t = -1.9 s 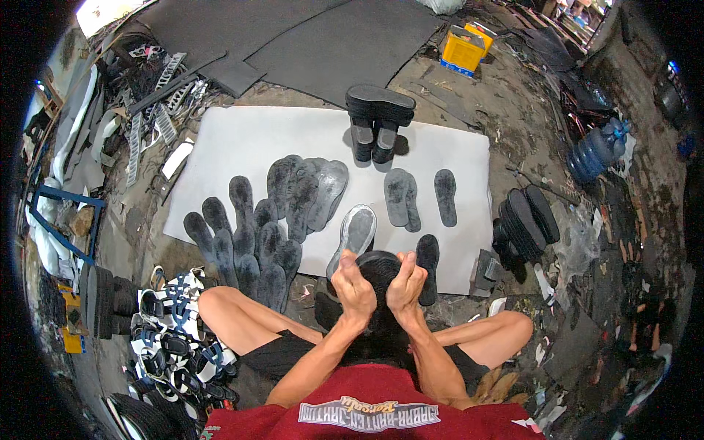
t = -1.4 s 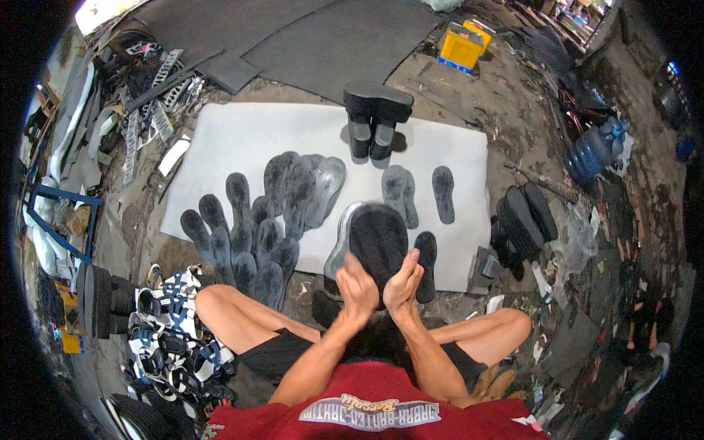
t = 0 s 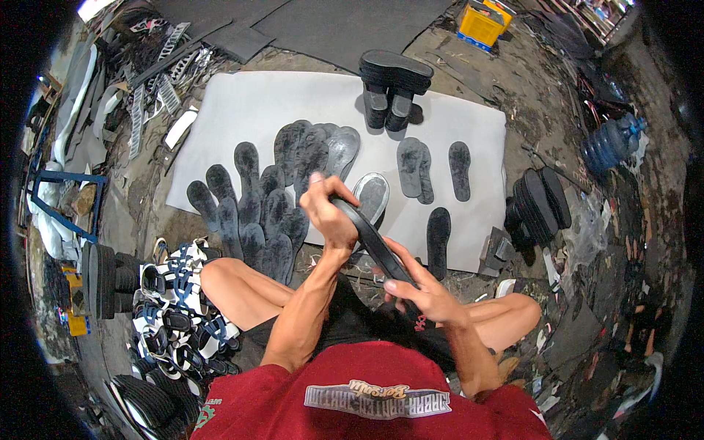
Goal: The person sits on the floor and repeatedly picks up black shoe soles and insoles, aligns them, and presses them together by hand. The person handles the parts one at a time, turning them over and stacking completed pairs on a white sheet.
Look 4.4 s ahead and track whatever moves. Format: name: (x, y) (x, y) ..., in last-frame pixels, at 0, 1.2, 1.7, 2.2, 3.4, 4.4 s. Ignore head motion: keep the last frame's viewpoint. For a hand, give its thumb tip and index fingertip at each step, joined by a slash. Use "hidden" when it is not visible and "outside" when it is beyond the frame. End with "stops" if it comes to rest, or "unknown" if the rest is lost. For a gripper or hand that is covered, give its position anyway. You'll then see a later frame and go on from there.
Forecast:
black assembled sandal sole: (374, 244) (380, 161) (390, 101) stops
thick dark grey foam sole: (368, 205) (368, 205) (368, 205) (372, 204) (338, 189) (354, 264)
thin black treaded outsole: (438, 241) (438, 241) (438, 241) (441, 239) (395, 300) (373, 253)
left hand: (309, 172)/(350, 201) (298, 173)/(309, 174) (315, 233)/(319, 236) (365, 250)/(341, 221) (327, 196)/(300, 172) (324, 224)/(369, 178)
right hand: (390, 273)/(386, 234) (430, 166)/(425, 165) (431, 135)/(431, 136) (426, 274)/(454, 258) (412, 290)/(377, 291) (368, 306)/(384, 265)

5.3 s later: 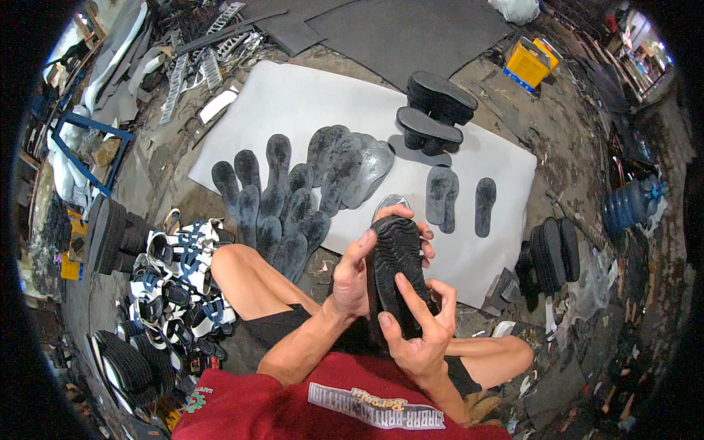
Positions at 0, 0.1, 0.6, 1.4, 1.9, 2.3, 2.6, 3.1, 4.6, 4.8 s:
thick dark grey foam sole: (378, 282) (378, 284) (385, 271) (438, 319) (418, 319) (406, 325) (404, 320) (405, 281) (400, 228) (397, 228)
thin black treaded outsole: (399, 273) (398, 272) (401, 265) (469, 315) (455, 318) (440, 323) (436, 319) (426, 288) (416, 230) (413, 229)
left hand: (371, 234)/(408, 207) (377, 231)/(409, 211) (313, 243)/(360, 211) (427, 306)/(450, 341) (424, 276)/(452, 267) (415, 285)/(431, 274) (417, 279)/(430, 268) (413, 247)/(407, 260) (369, 245)/(378, 250) (373, 245)/(386, 264)
right hand: (380, 319)/(401, 279) (377, 317)/(399, 277) (450, 293)/(457, 274) (487, 286)/(494, 273) (448, 291)/(470, 276) (435, 298)/(448, 289) (441, 284)/(436, 286) (433, 249)/(422, 261) (432, 260)/(415, 268) (430, 260)/(412, 275)

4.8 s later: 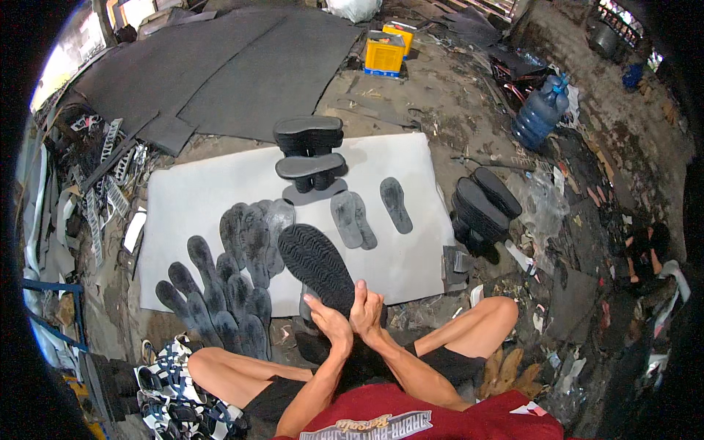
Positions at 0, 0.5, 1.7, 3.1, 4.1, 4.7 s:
thick dark grey foam sole: (319, 269) (329, 255) (307, 160) stops
thin black treaded outsole: (319, 268) (331, 256) hidden hidden hidden hidden
thick dark grey foam sole: (307, 305) (307, 305) (307, 305) (309, 275) (276, 269) (272, 337)
thin black treaded outsole: (396, 205) (396, 205) (396, 205) (393, 205) (370, 353) (382, 286)
left hand: (304, 295)/(328, 303) (313, 295)/(332, 316) (328, 318)/(301, 302) (322, 317)/(297, 304) (259, 260)/(246, 234) (221, 293)/(245, 253)
right hand: (359, 281)/(355, 301) (345, 261)/(339, 249) (340, 241)/(344, 236) (395, 229)/(415, 221) (377, 338)/(348, 349) (427, 272)/(371, 275)

